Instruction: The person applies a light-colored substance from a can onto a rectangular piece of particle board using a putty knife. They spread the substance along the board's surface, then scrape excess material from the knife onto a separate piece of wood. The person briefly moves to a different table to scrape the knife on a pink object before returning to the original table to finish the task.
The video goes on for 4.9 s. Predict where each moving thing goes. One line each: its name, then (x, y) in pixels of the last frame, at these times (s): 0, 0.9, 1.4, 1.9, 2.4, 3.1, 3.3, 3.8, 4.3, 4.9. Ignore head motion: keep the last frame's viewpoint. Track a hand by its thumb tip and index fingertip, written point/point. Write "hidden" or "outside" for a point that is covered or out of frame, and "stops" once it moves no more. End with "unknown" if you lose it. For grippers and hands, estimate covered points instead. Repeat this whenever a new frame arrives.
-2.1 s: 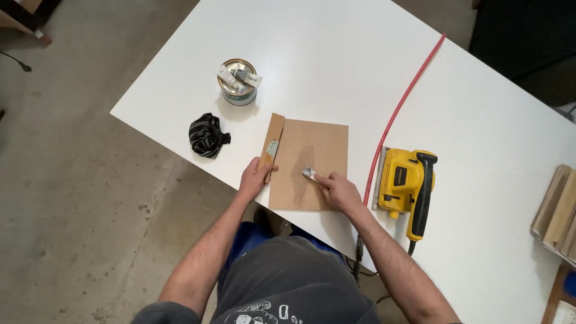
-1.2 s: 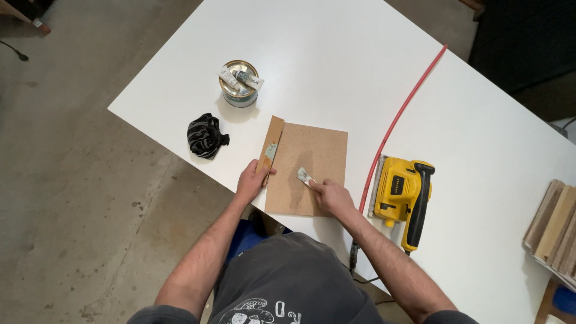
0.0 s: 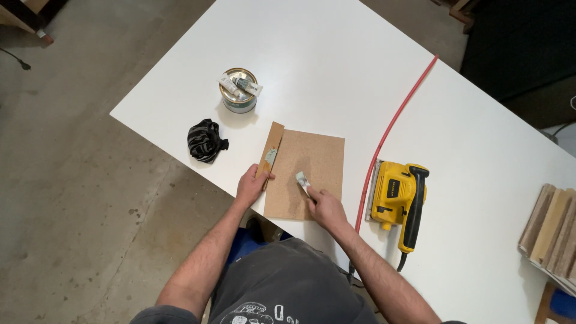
small putty knife: (304, 184) (303, 189) (277, 168) (301, 194) (299, 187) (298, 190) (298, 188) (282, 166) (301, 188) (299, 184)
right hand: (308, 199)/(307, 191) (303, 208)/(305, 197) (282, 184)/(279, 171) (303, 209)/(303, 197) (300, 203)/(300, 193) (301, 206)/(300, 196) (302, 201)/(299, 192) (289, 180)/(285, 169) (309, 202)/(304, 193) (302, 198)/(301, 189)

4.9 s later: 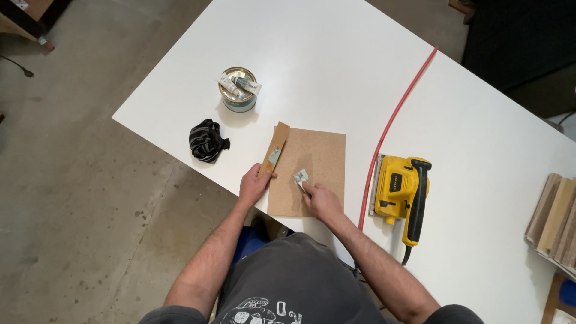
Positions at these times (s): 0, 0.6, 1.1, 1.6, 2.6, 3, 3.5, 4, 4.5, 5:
small putty knife: (301, 182) (303, 183) (303, 189) (305, 187) (308, 179) (309, 182) (300, 199) (290, 175) (307, 203) (307, 208)
narrow wood strip with putty: (275, 153) (275, 153) (274, 153) (275, 154) (275, 154) (275, 153) (274, 153) (284, 163) (275, 163) (274, 163)
left hand: (270, 170)/(272, 173) (271, 170)/(273, 173) (271, 170)/(272, 174) (272, 170)/(273, 173) (272, 170)/(272, 173) (273, 170)/(272, 173) (271, 170)/(271, 174) (278, 182)/(282, 186) (271, 180)/(273, 184) (271, 181)/(274, 184)
right hand: (305, 195)/(303, 187) (307, 197)/(306, 191) (306, 203)/(306, 199) (309, 201)/(308, 192) (309, 189)/(308, 187) (310, 190)/(311, 191) (301, 208)/(302, 205) (296, 190)/(292, 178) (314, 218)/(310, 206) (316, 222)/(310, 212)

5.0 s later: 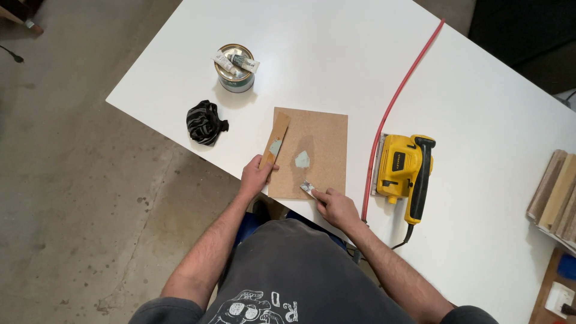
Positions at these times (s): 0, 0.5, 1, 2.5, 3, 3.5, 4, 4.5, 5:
small putty knife: (309, 189) (307, 189) (310, 199) (300, 194) (306, 204) (306, 204) (304, 203) (307, 199) (299, 203)
right hand: (318, 202)/(312, 193) (315, 200)/(309, 193) (321, 210)/(313, 202) (306, 207)/(302, 197) (314, 217)/(309, 206) (315, 218)/(308, 205) (309, 217)/(306, 208) (311, 212)/(310, 204) (305, 217)/(303, 207)

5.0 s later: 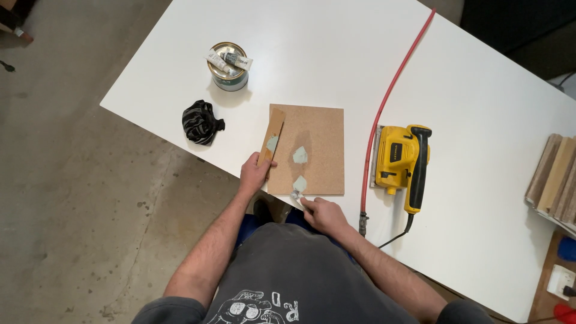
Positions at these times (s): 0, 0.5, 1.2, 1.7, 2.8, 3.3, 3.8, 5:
small putty knife: (299, 198) (309, 201) (308, 200) (301, 189) (311, 192) (301, 183) (291, 162) (309, 152)
right hand: (305, 212)/(302, 203) (319, 214)/(312, 203) (314, 212)/(309, 204) (308, 201)/(303, 195) (318, 206)/(312, 197) (307, 196)/(303, 185) (301, 176)/(294, 163) (313, 163)/(309, 155)

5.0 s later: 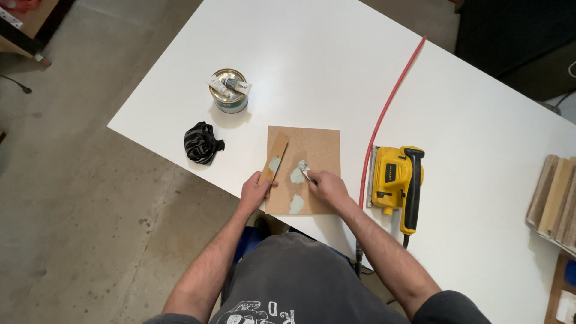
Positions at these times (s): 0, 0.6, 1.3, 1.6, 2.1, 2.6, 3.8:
small putty knife: (306, 172) (308, 169) (306, 167) (307, 161) (286, 165) (309, 170) (307, 163)
right hand: (310, 184)/(306, 175) (312, 181)/(308, 173) (311, 178)/(308, 171) (311, 173)/(308, 165) (294, 177)/(288, 169) (315, 182)/(309, 173) (312, 174)/(308, 167)

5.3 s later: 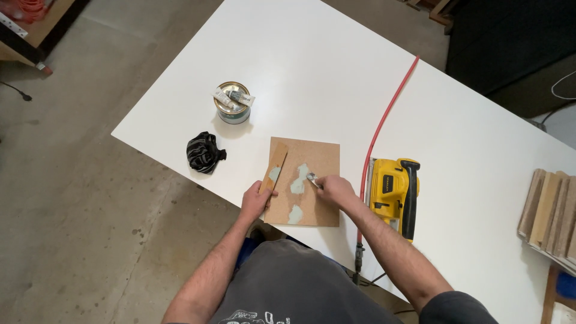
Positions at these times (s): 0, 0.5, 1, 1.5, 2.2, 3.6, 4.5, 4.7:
small putty knife: (314, 181) (304, 178) (307, 196) (306, 210) (283, 179) (300, 202) (301, 206) (303, 211)
right hand: (318, 190)/(315, 187) (308, 188)/(306, 181) (310, 208)/(307, 204) (314, 222)/(309, 214) (292, 190)/(285, 181) (305, 213)/(303, 207) (304, 219)/(301, 210) (310, 221)/(306, 214)

